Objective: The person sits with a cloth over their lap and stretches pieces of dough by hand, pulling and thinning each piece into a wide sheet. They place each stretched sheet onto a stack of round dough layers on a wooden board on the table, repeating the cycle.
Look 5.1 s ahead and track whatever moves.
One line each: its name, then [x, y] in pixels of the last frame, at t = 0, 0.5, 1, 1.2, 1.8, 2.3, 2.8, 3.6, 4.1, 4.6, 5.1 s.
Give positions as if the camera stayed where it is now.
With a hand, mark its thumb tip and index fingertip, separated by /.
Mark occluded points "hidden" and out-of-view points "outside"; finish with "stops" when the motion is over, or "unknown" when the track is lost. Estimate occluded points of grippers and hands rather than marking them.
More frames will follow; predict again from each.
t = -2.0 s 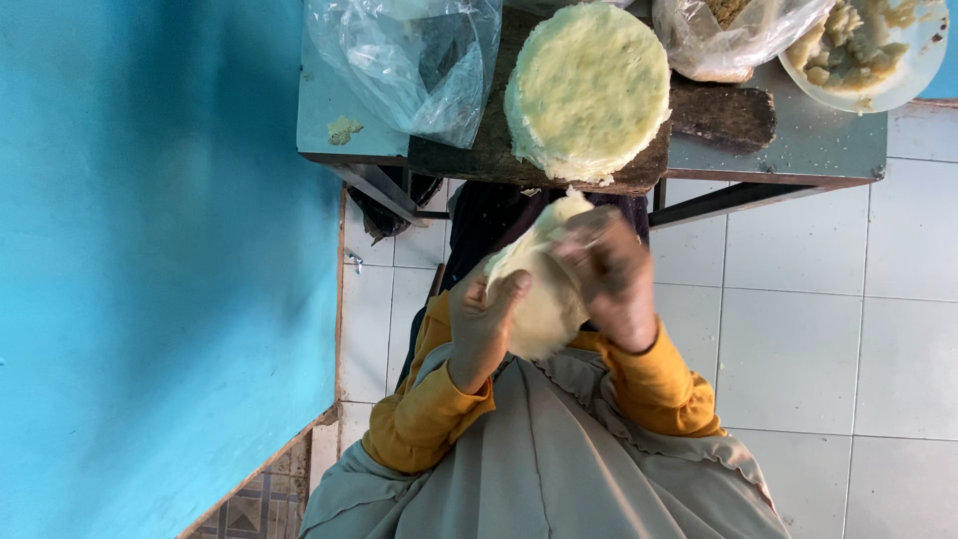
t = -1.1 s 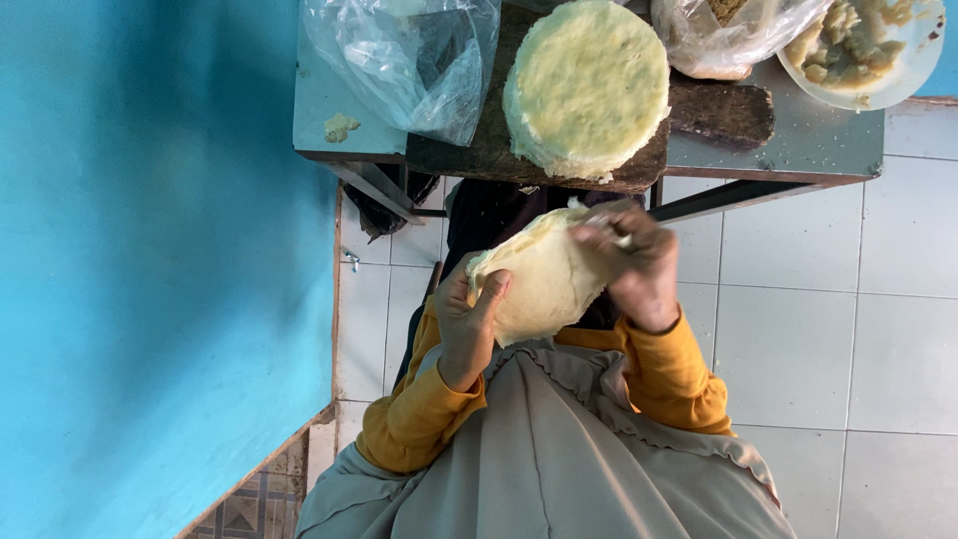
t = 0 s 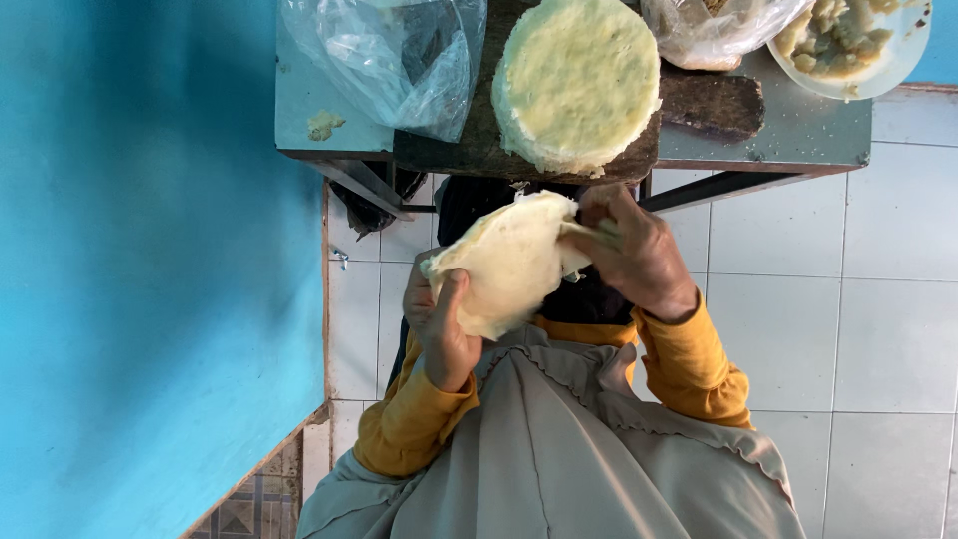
small bunch of thin dough sheets: [501, 265] [495, 291] [483, 300] stops
thin round dough sheet: [587, 241] [642, 201] [559, 234] [569, 228] [508, 237] [540, 241] [538, 219] [542, 255] [590, 115] [575, 85] [583, 86]
left hand: [456, 274]/[462, 260] [470, 258]/[464, 235] [541, 242]/[536, 244] [535, 237]/[532, 215] [517, 244]/[518, 225] [529, 229]/[549, 213] [547, 221]/[552, 206] [569, 227]/[577, 224] [618, 21]/[625, 11] outside outside
right hand: [573, 240]/[589, 208] [637, 212]/[636, 193] [593, 235]/[589, 207] [618, 211]/[621, 204] [609, 217]/[613, 201] [575, 249]/[562, 225] [574, 224]/[568, 218] [584, 256]/[594, 205] [632, 112]/[626, 106] [624, 64]/[626, 60] [630, 66]/[641, 61]

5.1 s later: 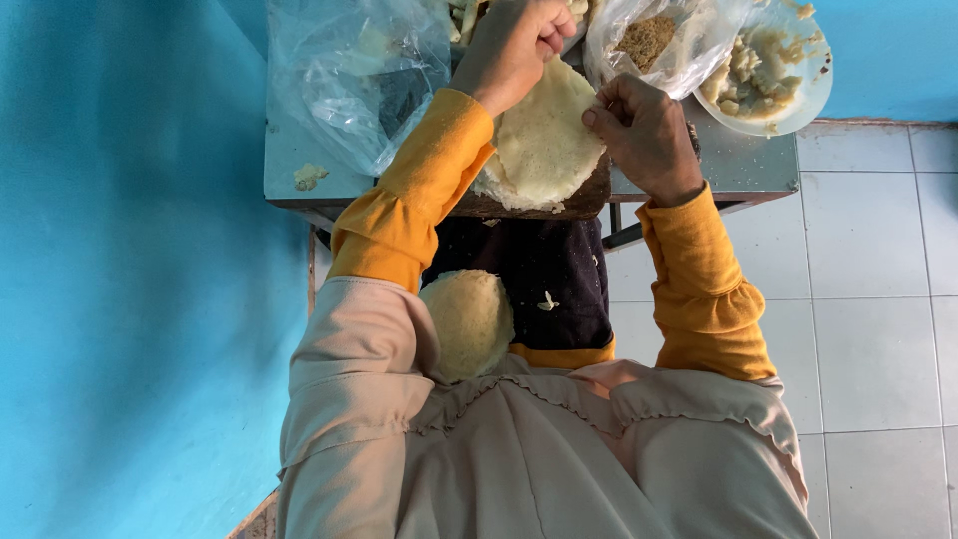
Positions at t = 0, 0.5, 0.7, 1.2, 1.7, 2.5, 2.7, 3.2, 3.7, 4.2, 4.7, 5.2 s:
small bunch of thin dough sheets: [467, 323] [467, 323] [467, 323] [466, 332] [514, 279] [520, 277] [524, 281] [522, 287] [517, 296] [516, 293] [513, 298] [504, 309]
left hand: [556, 23]/[581, 16] [553, 152]/[550, 88] [533, 164]/[531, 107] [442, 321]/[436, 326] [427, 305]/[476, 292] [523, 341]/[489, 265] [515, 331]/[503, 273] [507, 330]/[509, 317] [510, 327]/[514, 319] [519, 335]/[520, 309] [514, 327]/[511, 312] [504, 321]/[499, 307]
right hand: [588, 115]/[597, 110] [575, 147]/[570, 118] [621, 185]/[613, 157] [494, 298]/[497, 277] [593, 247]/[591, 236] [537, 349]/[547, 311] [533, 358]/[554, 304] [532, 345]/[546, 312] [533, 325]/[544, 309] [540, 310]/[544, 302] [541, 309]/[549, 307] [550, 309]/[542, 312]

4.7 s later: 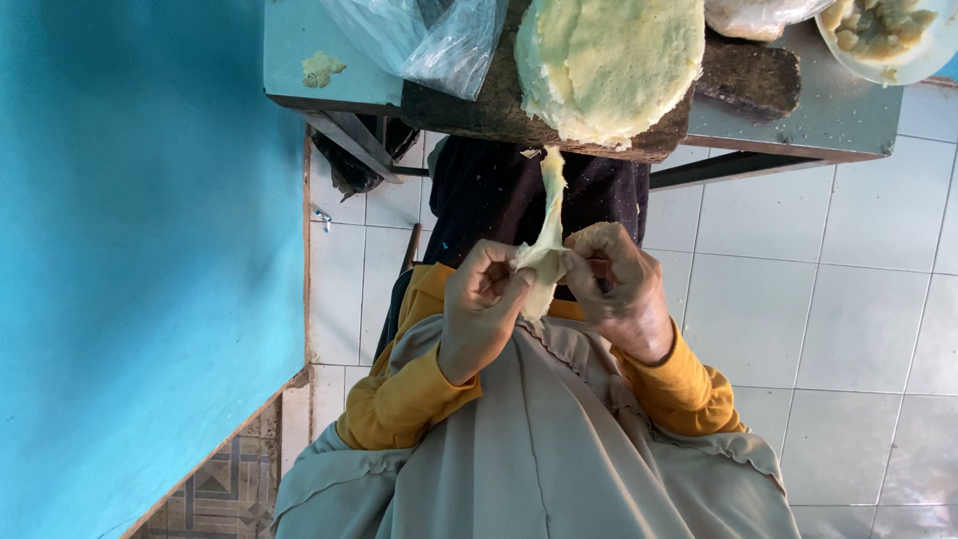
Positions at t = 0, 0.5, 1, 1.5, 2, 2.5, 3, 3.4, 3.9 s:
small bunch of thin dough sheets: [546, 243] [531, 253] [522, 241] [525, 250] [533, 269] [522, 267] [497, 248] [496, 269] [496, 269]
thin round dough sheet: hidden [549, 245] [544, 245] [554, 230] [573, 239] [594, 222] [654, 206] [590, 178] [591, 37]
left hand: [533, 270]/[531, 254] [523, 262]/[518, 246] [526, 275]/[512, 248] [516, 258]/[517, 228] [522, 261]/[522, 238] [495, 260]/[497, 241] [517, 252]/[501, 205] [546, 177]/[554, 171] outside
right hand: [565, 254]/[575, 253] [571, 254]/[564, 257] [532, 262]/[533, 247] [574, 224]/[560, 211] [580, 231]/[575, 224] [597, 219]/[607, 198] [661, 211]/[666, 199] [643, 164]/[638, 149] outside

